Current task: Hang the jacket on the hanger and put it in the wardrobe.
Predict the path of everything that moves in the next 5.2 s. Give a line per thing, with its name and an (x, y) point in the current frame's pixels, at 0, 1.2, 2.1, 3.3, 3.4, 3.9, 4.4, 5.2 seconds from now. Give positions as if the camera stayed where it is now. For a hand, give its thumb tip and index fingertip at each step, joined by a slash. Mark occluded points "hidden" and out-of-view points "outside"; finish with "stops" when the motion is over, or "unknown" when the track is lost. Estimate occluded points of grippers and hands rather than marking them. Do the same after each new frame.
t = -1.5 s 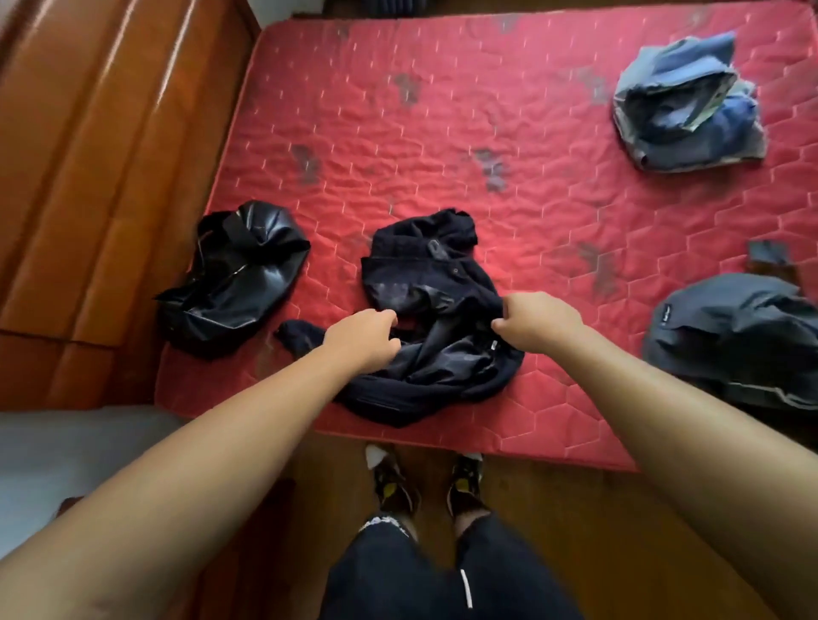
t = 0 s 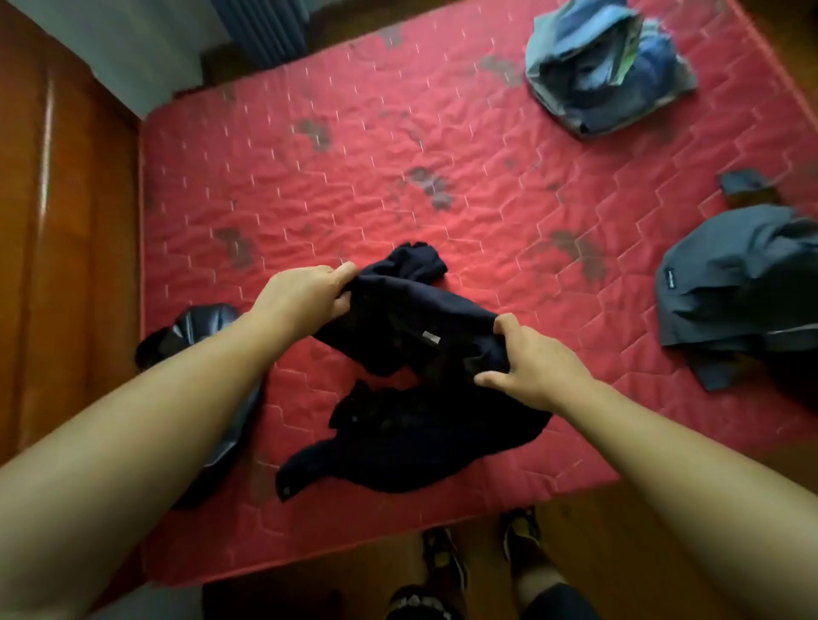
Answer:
dark navy jacket: (415, 377) (64, 138) outside hidden hidden hidden hidden hidden

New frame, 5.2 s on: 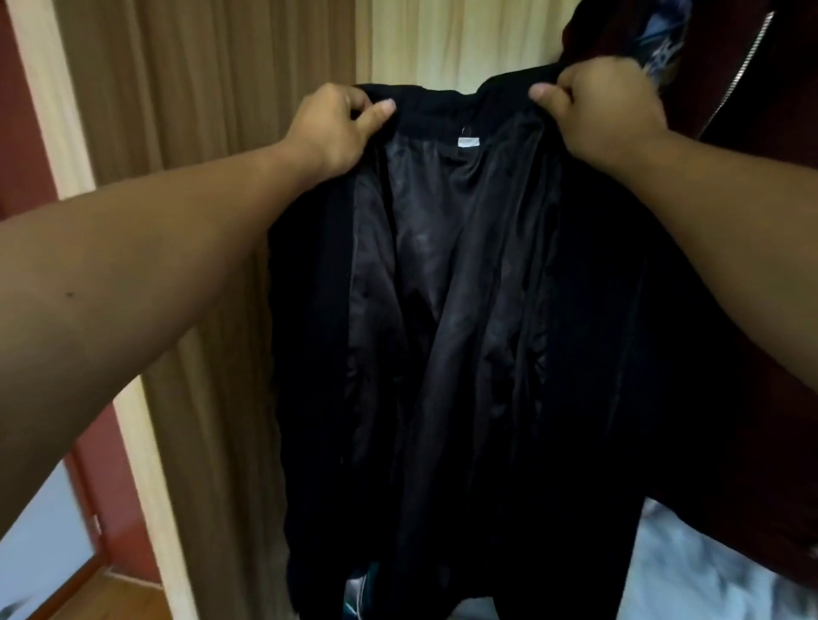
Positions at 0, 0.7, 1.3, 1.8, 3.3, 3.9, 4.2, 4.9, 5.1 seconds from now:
dark navy jacket: (460, 352) (418, 395) (416, 469) (427, 394) stops
left hand: (390, 103)/(375, 137) (381, 302)/(378, 300) (385, 393)/(381, 378) (457, 213)/(446, 215) outside/(614, 7) (650, 17)/(633, 26) (647, 14)/(627, 25) (652, 3)/(635, 16) (664, 0)/(647, 14)
right hand: (533, 85)/(572, 120) (469, 299)/(480, 308) (465, 402)/(475, 405) (517, 197)/(543, 200) outside outside outside outside outside

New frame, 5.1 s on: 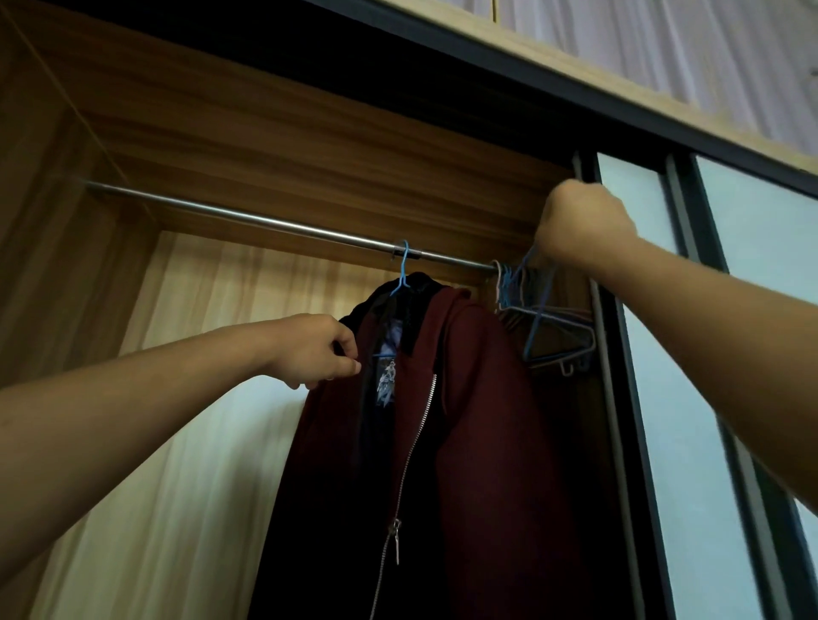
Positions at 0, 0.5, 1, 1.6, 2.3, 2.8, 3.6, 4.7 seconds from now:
blue wire hanger: (538, 304) (652, 472) (390, 502) (121, 571) outside outside outside outside
left hand: (361, 364)/(355, 367) (377, 377)/(374, 378) (289, 403)/(286, 414) (130, 528)/(124, 544) outside outside outside outside
right hand: (544, 232)/(551, 230) (511, 206)/(517, 217) (363, 235)/(363, 270) (319, 474)/(289, 475) outside outside outside outside

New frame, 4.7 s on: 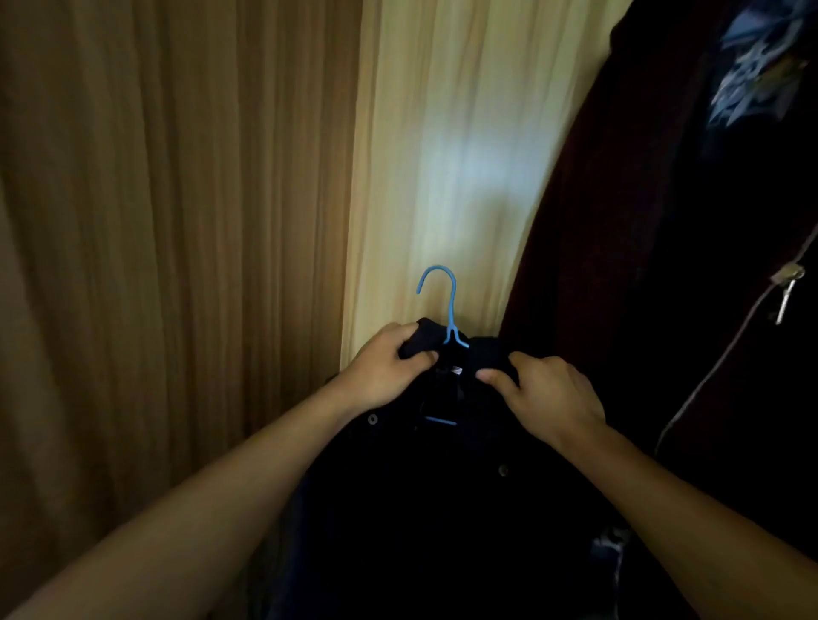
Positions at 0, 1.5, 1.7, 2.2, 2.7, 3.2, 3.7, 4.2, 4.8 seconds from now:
dark navy jacket: (447, 492) (744, 23) (723, 52) (696, 85) (647, 119) (640, 132) (641, 153) (625, 204) (666, 281)
blue wire hanger: (450, 364) outside outside outside outside stops
left hand: (427, 357)/(431, 356) outside outside outside (607, 45)/(618, 12) (591, 37)/outside (603, 108)/(608, 46) (565, 234)/(570, 171) (549, 532)/(510, 500)
right hand: (479, 369)/(511, 372) outside outside outside outside (681, 83)/(680, 61) (633, 109)/(637, 61) (603, 230)/(617, 199) outside

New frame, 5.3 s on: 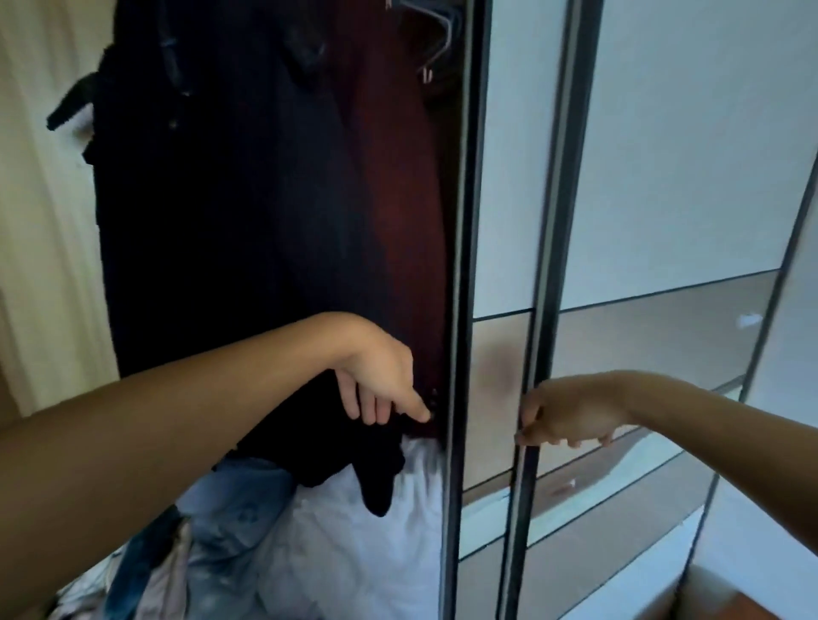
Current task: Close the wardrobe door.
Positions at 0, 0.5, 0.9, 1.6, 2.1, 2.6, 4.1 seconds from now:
white and taupe sliding wardrobe door: (506, 268) (508, 252) (486, 230) (338, 240) (227, 270) (194, 276) (533, 279)
left hand: (427, 411)/(397, 416) (483, 294)/(471, 288) (437, 299)/(427, 288) (15, 352)/outside outside outside (751, 465)/(705, 427)
right hand: (513, 439)/(532, 442) (571, 366)/(573, 362) (501, 345)/(500, 299) (324, 325)/(319, 198) (122, 364)/(85, 209) (60, 369)/(8, 213) outside

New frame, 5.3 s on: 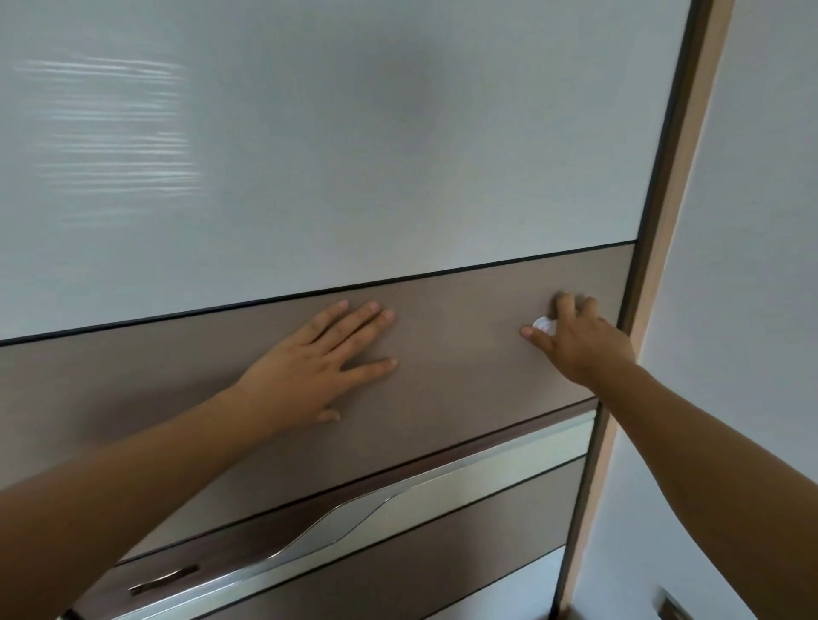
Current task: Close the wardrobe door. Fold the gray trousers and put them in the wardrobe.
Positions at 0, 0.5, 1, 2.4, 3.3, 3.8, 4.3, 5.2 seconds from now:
sliding wardrobe door with white handle: (345, 281) (279, 291) (105, 314) outside outside outside outside hidden
left hand: (327, 416)/(387, 349) (242, 441)/(309, 368) (16, 506)/(98, 417) outside outside outside unknown
right hand: (525, 325)/(558, 306) (480, 348)/(495, 331) (334, 395)/(346, 354) outside outside outside unknown

